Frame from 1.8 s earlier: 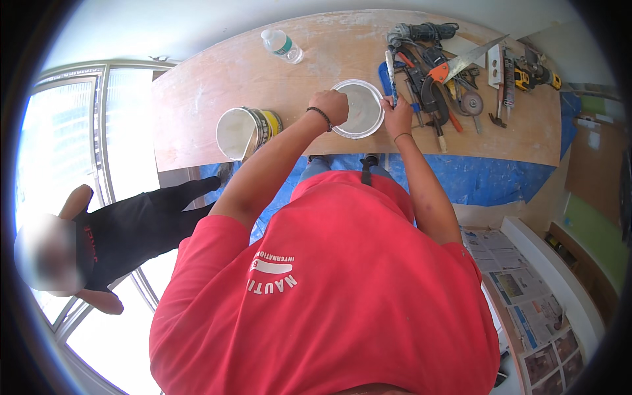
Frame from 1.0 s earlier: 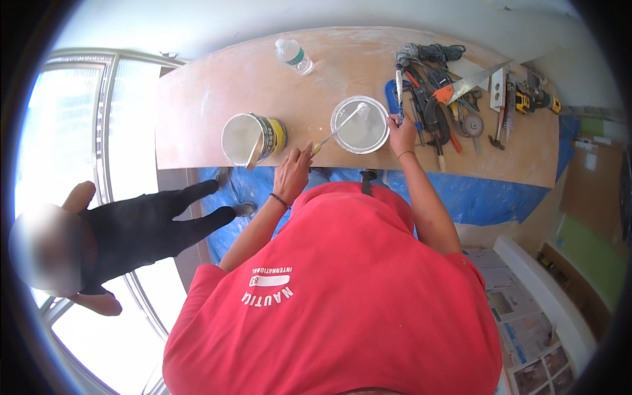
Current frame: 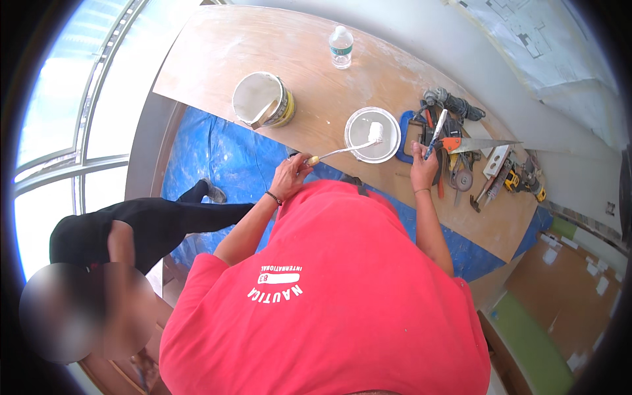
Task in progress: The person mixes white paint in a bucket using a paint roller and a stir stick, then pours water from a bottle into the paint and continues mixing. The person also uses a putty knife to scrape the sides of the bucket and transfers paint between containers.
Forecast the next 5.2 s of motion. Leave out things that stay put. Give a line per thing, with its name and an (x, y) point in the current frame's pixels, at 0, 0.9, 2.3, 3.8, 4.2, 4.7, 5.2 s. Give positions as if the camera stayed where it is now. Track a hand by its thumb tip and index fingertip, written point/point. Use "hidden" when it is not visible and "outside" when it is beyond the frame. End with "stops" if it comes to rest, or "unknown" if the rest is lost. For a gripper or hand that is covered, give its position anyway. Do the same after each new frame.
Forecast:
mini paint roller with yellow-tipped handle: (341, 151) (220, 120) (224, 113) (228, 109) (225, 113) (207, 111) (210, 118)
blue-handled paintbrush: (436, 134) (332, 96) (281, 99) (281, 98) (280, 99) stops
left hand: (310, 170)/(309, 158) (216, 164)/(213, 155) (218, 141)/(221, 134) (220, 134)/(223, 131) (216, 140)/(220, 138) (201, 135)/(204, 134) (199, 143)/(203, 142)
right hand: (415, 143)/(418, 150) (306, 116)/(314, 118) (260, 126)/(276, 121) stops

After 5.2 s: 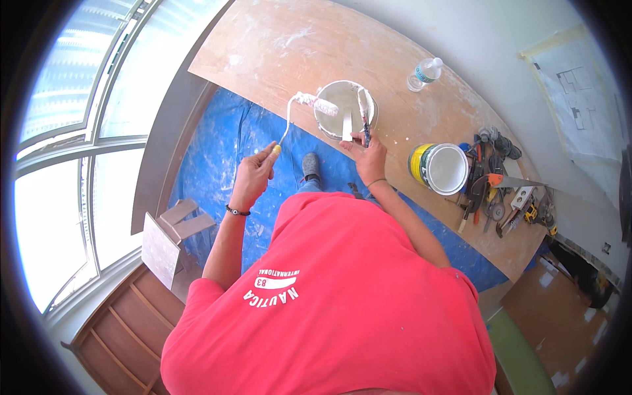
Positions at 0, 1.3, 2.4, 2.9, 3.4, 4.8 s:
mini paint roller with yellow-tipped handle: (288, 121) (277, 105) (291, 121) (302, 119) (287, 113) (437, 166)
blue-handled paintbrush: (364, 117) (366, 118) (370, 115) (373, 112) (378, 112) (473, 182)
left hand: (275, 149)/(274, 146) (271, 136)/(268, 131) (282, 155)/(281, 147) (293, 153)/(293, 143) (281, 152)/(280, 142) (411, 176)/(410, 168)
right hand: (341, 143)/(357, 138) (343, 143)/(359, 139) (346, 140)/(361, 136) (348, 137)/(364, 135) (352, 136)/(366, 132) (453, 182)/(457, 182)

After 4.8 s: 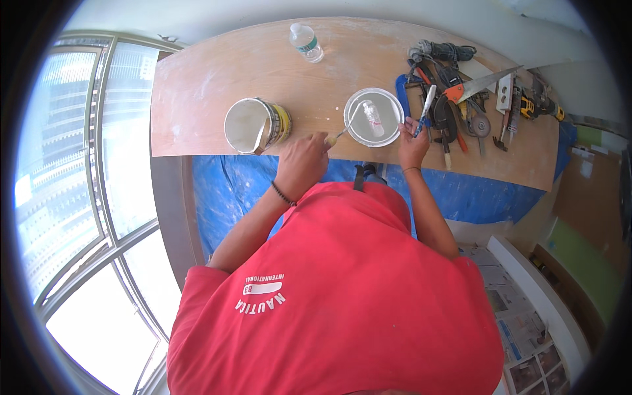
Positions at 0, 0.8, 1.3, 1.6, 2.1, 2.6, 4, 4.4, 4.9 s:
mini paint roller with yellow-tipped handle: (350, 123) (367, 118) (364, 118) (363, 117) (363, 111) (361, 114) (358, 111) (346, 125) (229, 152)
blue-handled paintbrush: (425, 111) (414, 104) (412, 104) (412, 105) (410, 104) (409, 104) (410, 102) (415, 101) (380, 89)
left hand: (324, 149)/(322, 142) (355, 113)/(349, 113) (354, 114)/(347, 113) (352, 114)/(346, 113) (355, 109)/(347, 108) (356, 114)/(347, 112) (340, 131)/(340, 122) (311, 164)/(312, 148) (237, 203)/(226, 192)
right hand: (401, 123)/(408, 121) (394, 123)/(400, 123) (394, 124)/(400, 125) (394, 125)/(401, 125) (393, 124)/(400, 126) (393, 123)/(399, 125) (393, 122)/(399, 123) (398, 120)/(405, 121) (361, 110)/(370, 111)

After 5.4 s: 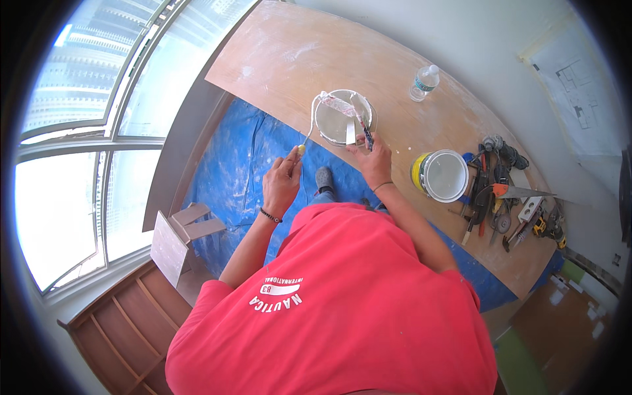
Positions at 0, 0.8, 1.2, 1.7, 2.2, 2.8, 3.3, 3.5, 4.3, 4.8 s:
mini paint roller with yellow-tipped handle: (313, 122) (305, 117) (281, 110) (310, 108) (289, 114) (302, 107) (293, 118) (286, 113) (307, 119) (281, 115)
left hand: (299, 163)/(296, 147) (290, 154)/(289, 142) (273, 149)/(270, 136) (296, 148)/(294, 134) (277, 148)/(274, 137) (288, 143)/(286, 130) (279, 150)/(276, 139) (272, 144)/(270, 135) (287, 151)/(288, 138) (269, 147)/(267, 136)

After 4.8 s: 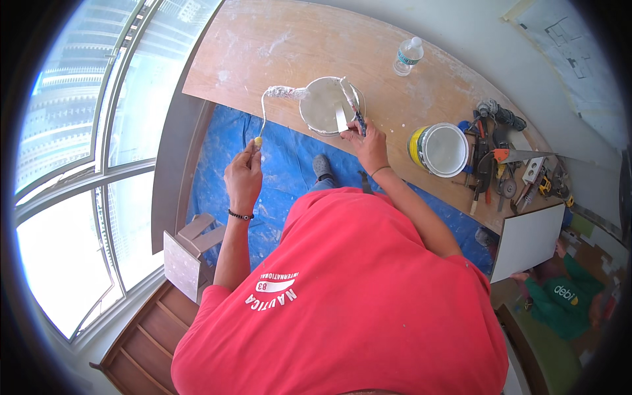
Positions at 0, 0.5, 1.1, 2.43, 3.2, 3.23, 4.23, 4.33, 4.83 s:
mini paint roller with yellow-tipped handle: (264, 117) (284, 102) (264, 115) (256, 108) (439, 148) (440, 149) (435, 141) stops
blue-handled paintbrush: (354, 106) (355, 107) (353, 106) (349, 110) (457, 175) (456, 174) (441, 137) stops
flat wooden stir stick: (341, 119) (341, 119) (341, 119) (341, 119) (341, 119) (341, 119) (329, 108) (329, 102) (315, 104)
left hand: (257, 153)/(253, 141) (280, 143)/(276, 130) (258, 153)/(253, 141) (252, 154)/(246, 138) (430, 153)/(432, 141) (431, 151)/(435, 138) (323, 112)/(320, 111) (320, 107)/(318, 107) (314, 119)/(314, 117)
right hand: (343, 132)/(354, 130) (342, 134)/(353, 130) (341, 134)/(352, 129) (343, 137)/(356, 135) (461, 187)/(468, 185) (461, 182)/(467, 179) (378, 144)/(382, 140) (365, 122)/(369, 115) (354, 124)/(364, 116)

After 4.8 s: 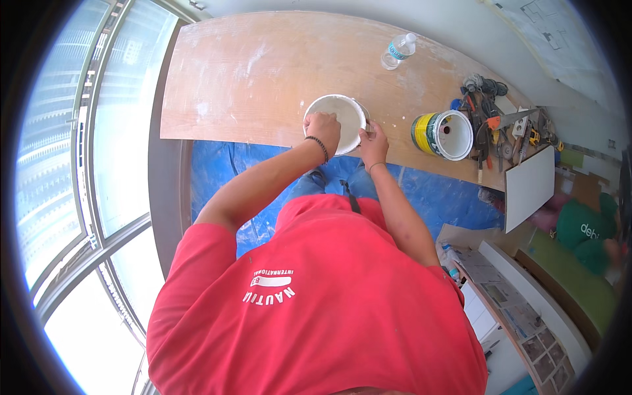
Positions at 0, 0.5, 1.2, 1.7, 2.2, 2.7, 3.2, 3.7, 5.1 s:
flat wooden stir stick: (324, 120) (320, 113) (320, 115) (321, 130) (322, 125) (322, 131) (322, 114) (308, 115) (313, 115)
left hand: (324, 135)/(323, 133) (322, 125)/(319, 113) (317, 123)/(314, 118) (312, 140)/(309, 133) (317, 131)/(316, 126) (315, 140)/(309, 141) (306, 119)/(312, 111) (297, 119)/(307, 110) (309, 127)/(312, 111)
right hand: (360, 129)/(367, 119) (354, 103)/(353, 98) (352, 100)/(347, 96) (353, 100)/(349, 97) (353, 102)/(349, 99) (353, 102)/(349, 99) (349, 99)/(346, 100) (341, 96)/(340, 101) (352, 100)/(348, 98)

